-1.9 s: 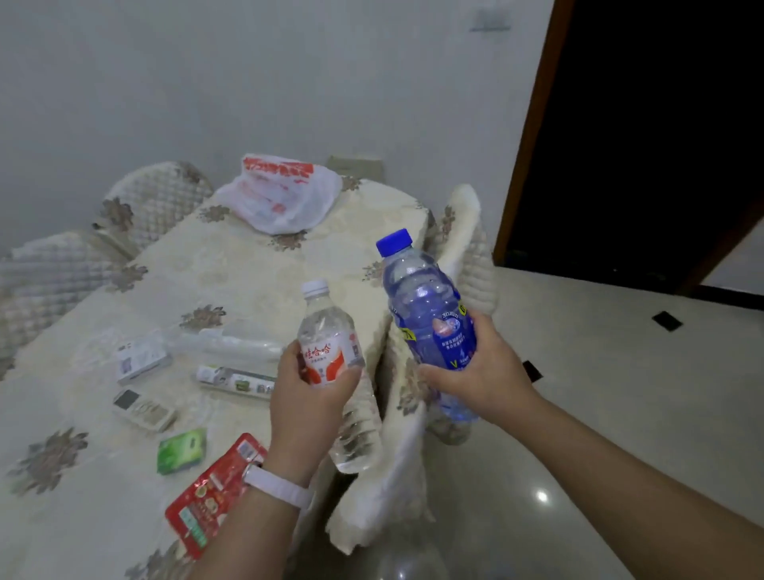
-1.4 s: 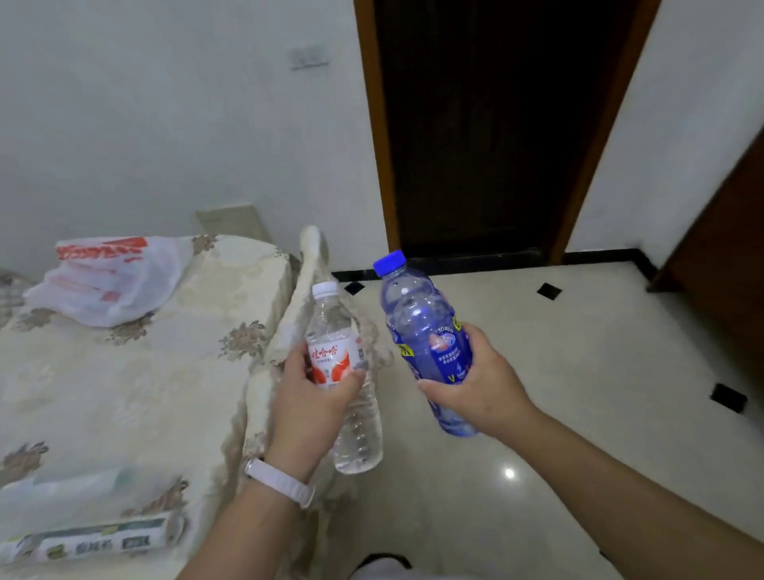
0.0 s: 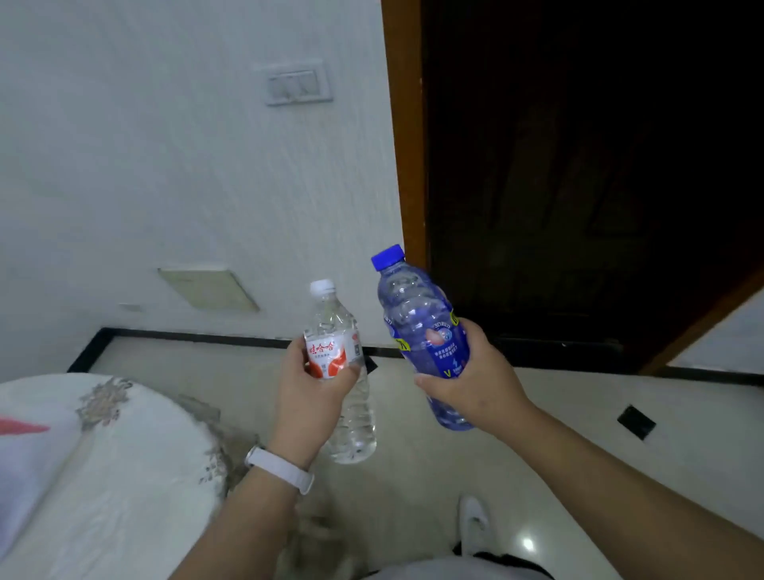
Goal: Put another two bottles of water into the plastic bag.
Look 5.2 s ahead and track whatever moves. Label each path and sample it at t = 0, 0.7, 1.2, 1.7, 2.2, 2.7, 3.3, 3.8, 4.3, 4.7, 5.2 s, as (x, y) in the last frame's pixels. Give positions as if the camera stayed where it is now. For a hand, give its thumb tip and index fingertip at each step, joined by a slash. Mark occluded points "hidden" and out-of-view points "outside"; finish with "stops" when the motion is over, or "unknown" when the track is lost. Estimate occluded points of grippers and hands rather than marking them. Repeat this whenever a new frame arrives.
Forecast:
clear water bottle with red and white label: (338, 371) (252, 273) (133, 250) (57, 298) (10, 347) outside outside outside outside outside outside
blue drink bottle with blue cap: (427, 336) (304, 230) (181, 207) (82, 243) (9, 291) outside outside outside outside outside outside
left hand: (358, 367)/(335, 341) (263, 259)/(238, 249) (140, 234)/(113, 233) (55, 278)/(26, 286) outside outside outside outside outside outside outside
right hand: (412, 381)/(443, 323) (302, 255)/(312, 226) (184, 228)/(187, 202) (86, 251)/(81, 236) (27, 285)/(0, 278) outside outside outside outside outside outside

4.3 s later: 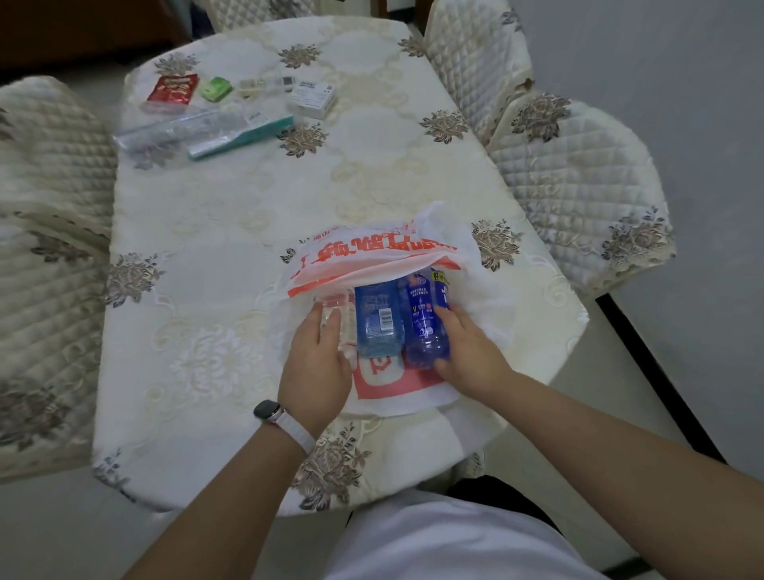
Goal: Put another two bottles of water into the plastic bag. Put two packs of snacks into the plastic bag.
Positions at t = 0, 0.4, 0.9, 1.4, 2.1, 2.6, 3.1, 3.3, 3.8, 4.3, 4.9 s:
blue drink bottle with blue cap: (424, 309) (423, 294) (425, 291) (425, 291) hidden hidden hidden hidden hidden hidden hidden
left hand: (336, 356)/(335, 311) (342, 345)/(339, 298) (381, 406)/(364, 363) (253, 533)/(225, 484) outside outside outside outside outside outside outside
right hand: (430, 361)/(431, 306) (429, 341)/(431, 285) (454, 377)/(446, 345) (310, 482)/(298, 429) outside outside outside outside outside outside outside

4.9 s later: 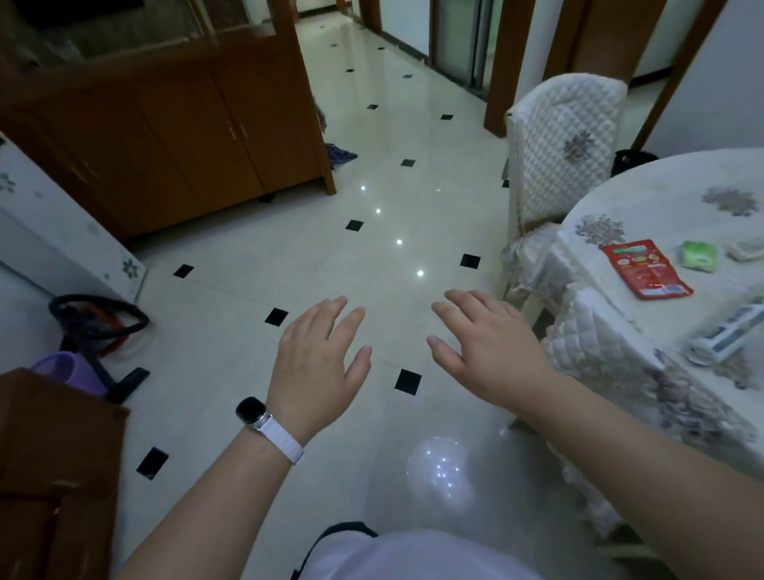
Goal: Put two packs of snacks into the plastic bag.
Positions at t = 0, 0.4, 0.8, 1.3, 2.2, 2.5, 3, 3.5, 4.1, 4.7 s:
small green packet: (698, 256) (698, 256) (698, 256) (698, 256) (698, 256) (701, 257) (695, 265) (702, 242) (670, 345) outside
red snack pouch: (646, 269) (646, 269) (646, 269) (646, 269) (646, 269) (642, 263) (632, 269) (641, 245) (573, 370) outside
left hand: (361, 345)/(354, 313) (357, 237)/(361, 216) (400, 186)/(411, 172) (525, 164)/(539, 153) (677, 216)/(691, 222) (689, 239)/(715, 248) (686, 250)/(711, 256) (694, 230)/(725, 235) (654, 331)/(665, 319) outside
right hand: (437, 337)/(446, 312) (410, 243)/(429, 234) (440, 195)/(464, 195) (564, 190)/(585, 195) (650, 250)/(675, 268) (631, 250)/(675, 267) (629, 252)/(661, 270) (650, 236)/(657, 243) (582, 367)/(601, 372) outside

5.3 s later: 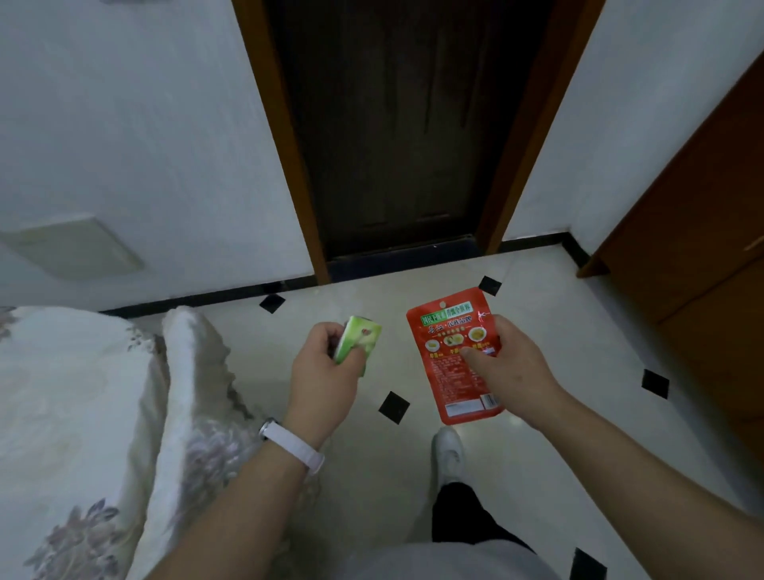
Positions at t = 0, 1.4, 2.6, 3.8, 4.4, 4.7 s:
small green packet: (357, 341) (164, 153) outside outside outside outside
red snack pouch: (458, 356) (242, 146) outside outside outside outside
left hand: (357, 347)/(353, 342) (169, 161)/(163, 155) outside outside outside outside
right hand: (460, 343)/(467, 324) (232, 131)/(233, 123) outside outside outside outside

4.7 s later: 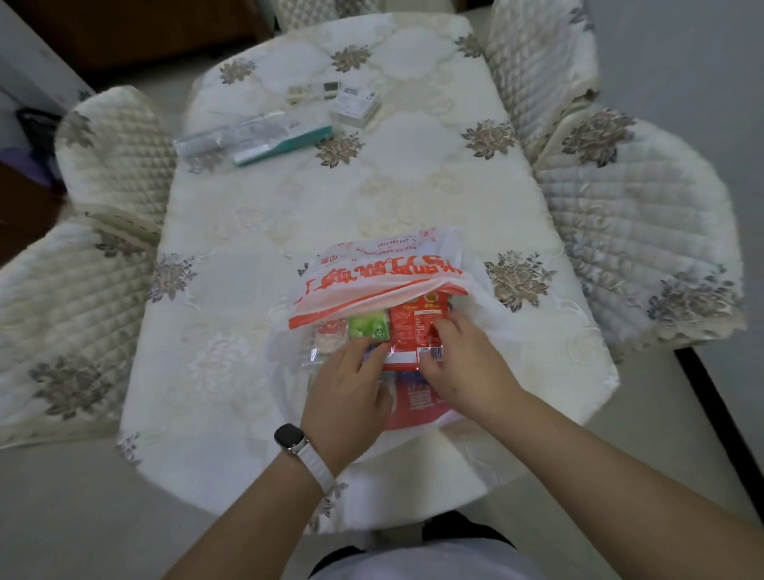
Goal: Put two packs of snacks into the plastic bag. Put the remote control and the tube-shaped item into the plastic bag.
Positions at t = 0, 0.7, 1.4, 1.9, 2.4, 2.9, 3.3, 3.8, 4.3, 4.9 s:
left hand: (384, 385)/(385, 350) (77, 550)/(79, 497) outside outside outside outside outside outside outside (33, 26)/(44, 16)
right hand: (421, 352)/(430, 330) (146, 517)/(183, 460) outside outside outside outside outside outside outside/(1, 61) (26, 34)/(51, 38)

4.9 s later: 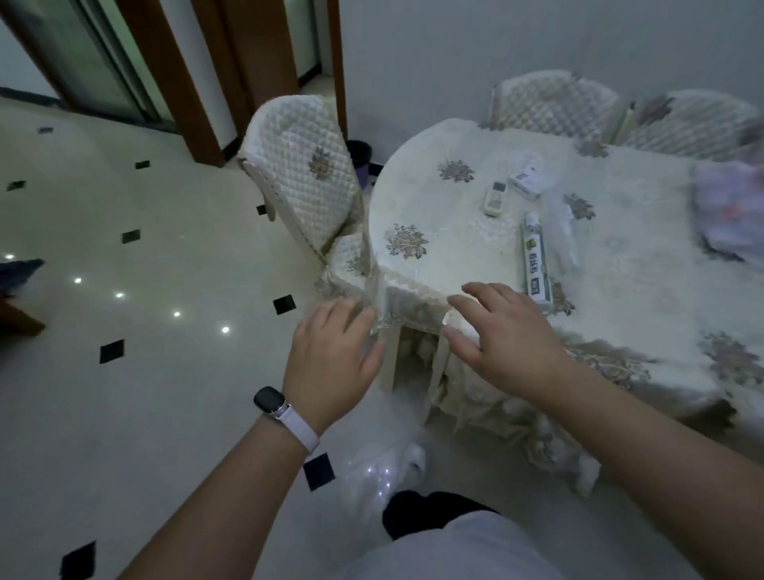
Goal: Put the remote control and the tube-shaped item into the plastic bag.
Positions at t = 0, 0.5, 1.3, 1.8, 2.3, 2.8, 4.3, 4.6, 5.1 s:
white remote control: (495, 197) (495, 197) (495, 197) (502, 195) (507, 202) (620, 222) outside outside outside
roll of cling film with printed label: (536, 261) (536, 261) (536, 261) (526, 260) (550, 239) (718, 304) outside outside outside
left hand: (375, 341)/(368, 314) (437, 237)/(435, 221) (490, 196)/(482, 194) (500, 204)/(488, 199) (504, 207)/(499, 197) (610, 228)/(619, 231) outside outside outside
right hand: (452, 330)/(457, 307) (504, 248)/(512, 246) (521, 248)/(542, 247) (516, 256)/(534, 262) (538, 234)/(555, 239) (689, 298)/(711, 307) outside outside outside

